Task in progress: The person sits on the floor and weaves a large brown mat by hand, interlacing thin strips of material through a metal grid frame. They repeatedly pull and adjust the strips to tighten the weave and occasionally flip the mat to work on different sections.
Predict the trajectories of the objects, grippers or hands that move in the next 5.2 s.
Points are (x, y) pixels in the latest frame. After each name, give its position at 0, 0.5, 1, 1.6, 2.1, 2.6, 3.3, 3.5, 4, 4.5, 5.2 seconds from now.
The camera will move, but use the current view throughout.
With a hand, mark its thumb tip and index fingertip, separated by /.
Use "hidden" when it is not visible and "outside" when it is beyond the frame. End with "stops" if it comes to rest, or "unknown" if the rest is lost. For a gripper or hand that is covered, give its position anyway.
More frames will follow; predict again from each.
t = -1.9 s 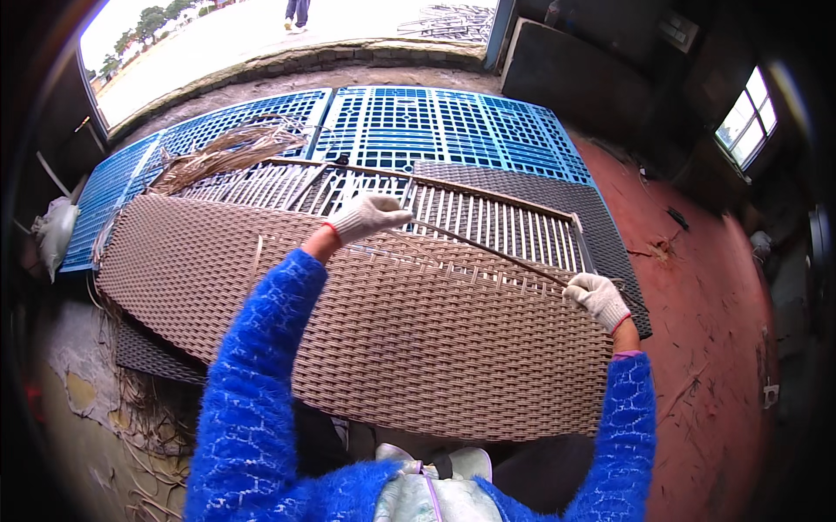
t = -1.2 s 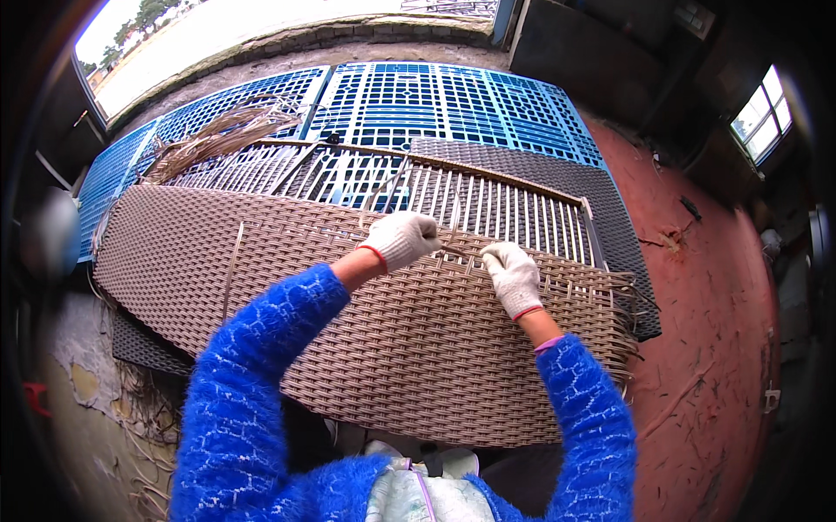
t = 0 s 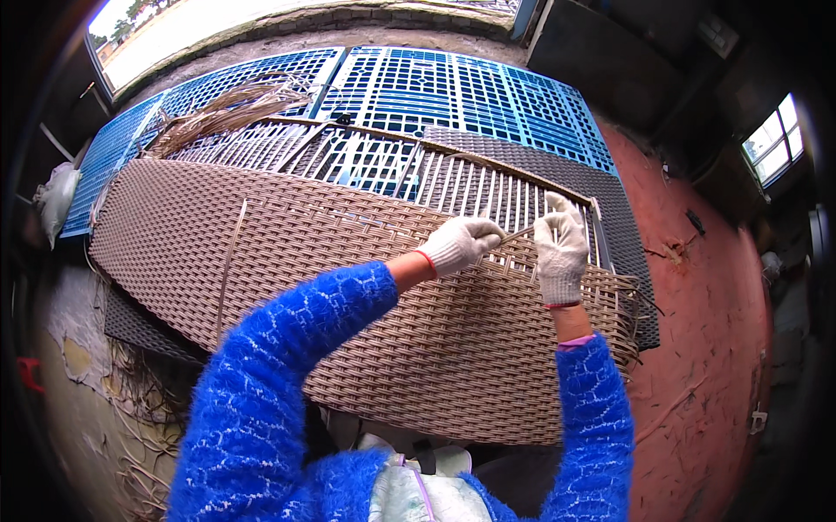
thin brown weaving strip: (515, 235) (484, 253) (503, 241) (512, 257) (555, 252) (537, 265) (535, 268) (535, 266) (582, 260) (558, 273) (596, 266)
left hand: (498, 243)/(498, 242) (474, 249)/(467, 247) (489, 250)/(484, 249) (506, 252)/(500, 252) (539, 263)/(543, 258) (530, 260)/(524, 259) (532, 262)/(528, 263) (533, 266)/(526, 265) (570, 265)/(572, 264) (555, 264)/(550, 263) (572, 280)/(570, 275)
right hand: (541, 222)/(541, 227) (493, 265)/(500, 267) (518, 248)/(522, 243) (515, 270)/(522, 270) (563, 259)/(564, 260) (540, 277)/(545, 277) (535, 273)/(540, 276) (537, 270)/(540, 274) (586, 268)/(587, 268) (556, 279)/(564, 278) (617, 278)/(620, 289)

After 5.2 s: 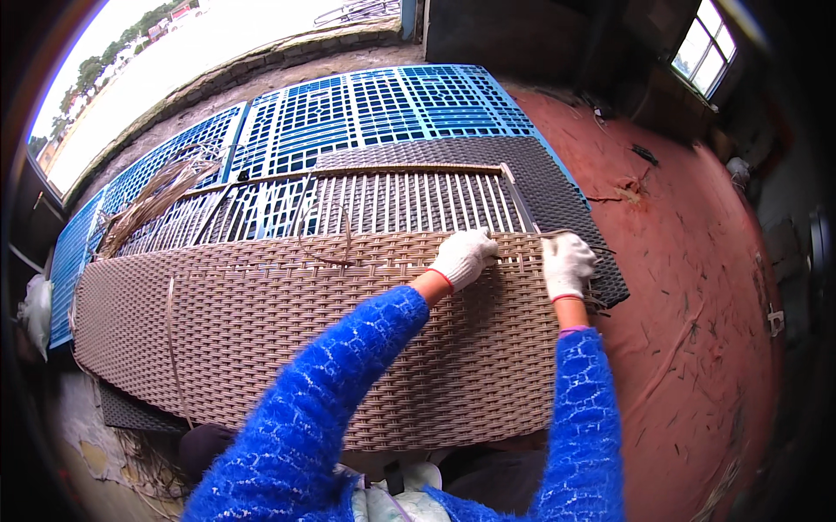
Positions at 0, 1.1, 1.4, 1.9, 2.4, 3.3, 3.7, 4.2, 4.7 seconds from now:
thin brown weaving strip: (520, 236) (492, 269) (492, 274) (523, 254) (522, 265) (435, 274) (443, 280) (465, 281) (444, 282)
left hand: (495, 260)/(491, 256) (481, 271)/(474, 273) (485, 275)/(478, 275) (515, 262)/(510, 261) (516, 273)/(511, 270) (311, 258)/(310, 255) (346, 254)/(354, 249) (336, 280)/(345, 247) (304, 272)/(312, 244)
right hand: (550, 240)/(559, 251) (492, 279)/(502, 275) (498, 274)/(502, 276) (531, 263)/(537, 265) (531, 272)/(534, 273) (553, 255)/(555, 263) (553, 238)/(548, 254) (640, 264)/(647, 263) (565, 267)/(565, 262)

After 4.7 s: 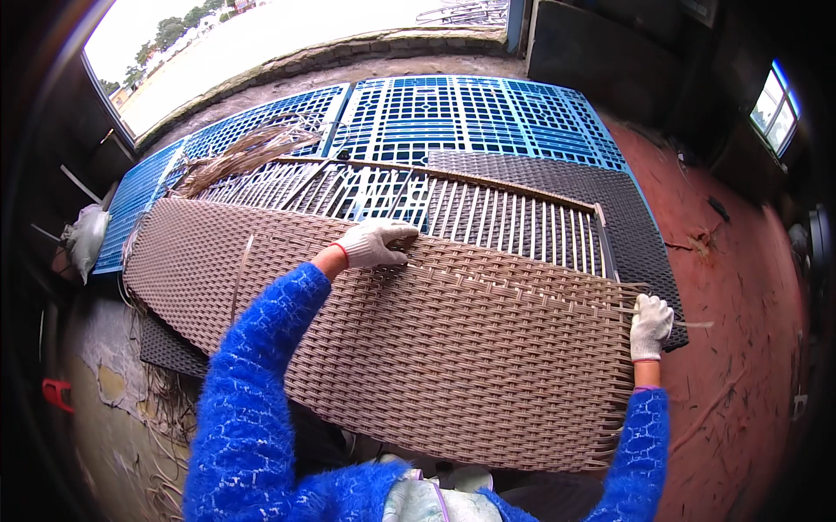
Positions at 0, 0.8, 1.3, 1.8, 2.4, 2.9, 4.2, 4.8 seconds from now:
thin brown weaving strip: (536, 296) (520, 293) (521, 291) (528, 288) (511, 284) (482, 279) (366, 259) (287, 263)
left hand: (403, 257)/(416, 231) (413, 264)/(420, 232) (414, 261)/(433, 236) (413, 261)/(427, 237) (378, 280)/(386, 269) (384, 275)/(393, 262) (312, 237)/(315, 233) (329, 258)/(331, 251)
right hand: (641, 305)/(642, 301) (642, 288)/(633, 282) (644, 277)/(633, 272) (647, 284)/(638, 280) (627, 313)/(626, 307) (648, 285)/(643, 282) (627, 267)/(624, 269) (372, 253)/(385, 232)

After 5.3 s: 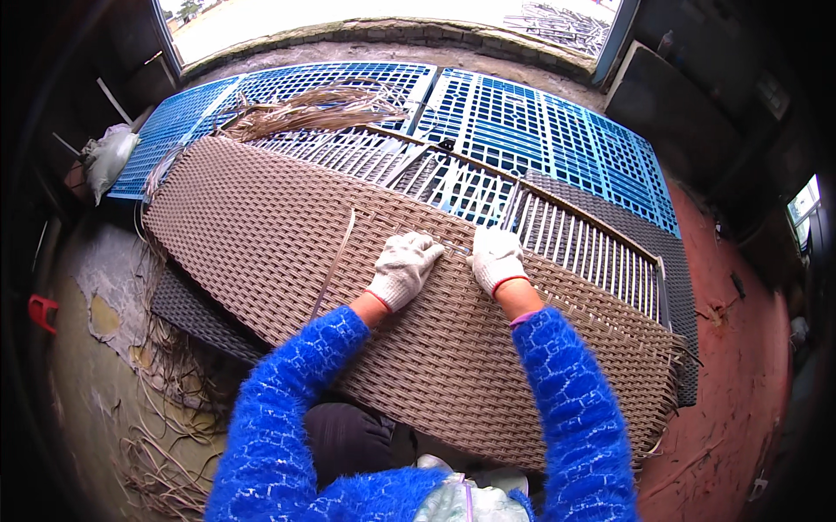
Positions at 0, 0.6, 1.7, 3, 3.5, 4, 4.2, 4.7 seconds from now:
left hand: (436, 262)/(441, 251) (398, 240)/(402, 231) (473, 280)/(486, 269) (490, 287)/(504, 271) (467, 276)/(479, 264) (471, 268)/(473, 263) (496, 279)/(503, 274) (538, 309)/(553, 296)
right hand: (475, 246)/(484, 241) (466, 256)/(483, 242) (536, 283)/(550, 259) (537, 267)/(544, 259) (584, 320)/(586, 303) (586, 317)/(582, 312) (581, 316)/(578, 311) (578, 320)/(576, 308)

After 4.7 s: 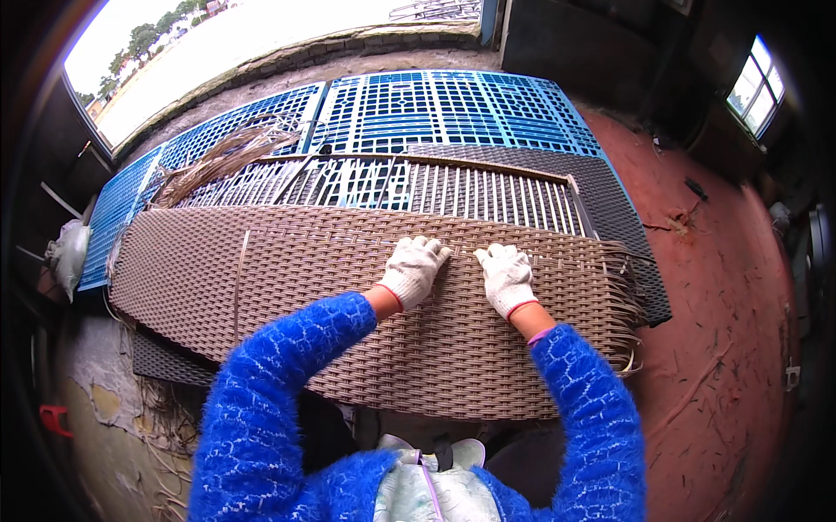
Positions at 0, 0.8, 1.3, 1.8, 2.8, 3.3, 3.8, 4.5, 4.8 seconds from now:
thin brown weaving strip: (468, 253) (468, 253) (468, 253) (468, 253) (528, 258) (514, 260) (486, 255) (471, 248) (508, 249)
left hand: (432, 267)/(445, 251) (476, 268)/(488, 258) (476, 265)/(489, 254) (476, 266)/(488, 253) (479, 267)/(488, 257) (484, 273)/(492, 256) (375, 200)/(359, 210) (345, 209)/(345, 205) (333, 213)/(334, 207)
right hand: (485, 267)/(481, 256) (534, 268)/(531, 265) (565, 268)/(559, 266) (588, 264)/(581, 260) (617, 274)/(622, 272) (630, 251)/(620, 244) (636, 262)/(627, 254) (635, 267)/(636, 252) (617, 272)/(621, 270)

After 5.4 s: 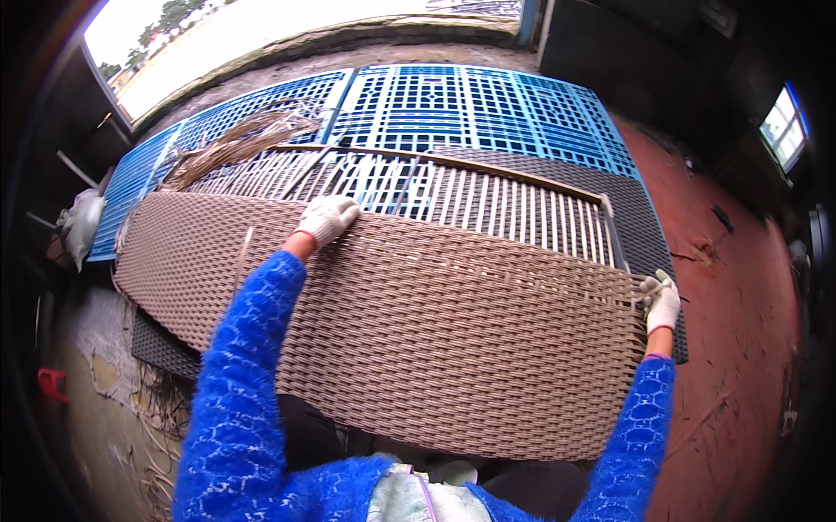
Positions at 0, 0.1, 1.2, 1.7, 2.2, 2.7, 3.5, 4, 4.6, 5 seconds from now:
curved metal blade tool: hidden hidden hidden hidden hidden (531, 463) outside outside hidden outside
left hand: (359, 209)/(353, 209) (363, 207)/(354, 209) (344, 240)/(348, 226) (335, 357)/(345, 357) (330, 411)/(326, 408) (360, 392)/(354, 388) (359, 435)/(355, 431) (508, 479)/(504, 472) (520, 520)/(517, 513) (412, 437)/(408, 432)
right hand: (666, 277)/(658, 272) (666, 281)/(657, 274) (703, 411)/(703, 406) (597, 475)/(595, 471) (618, 491)/(615, 485) (564, 515)/(568, 509) (521, 457)/(517, 458) outside unknown

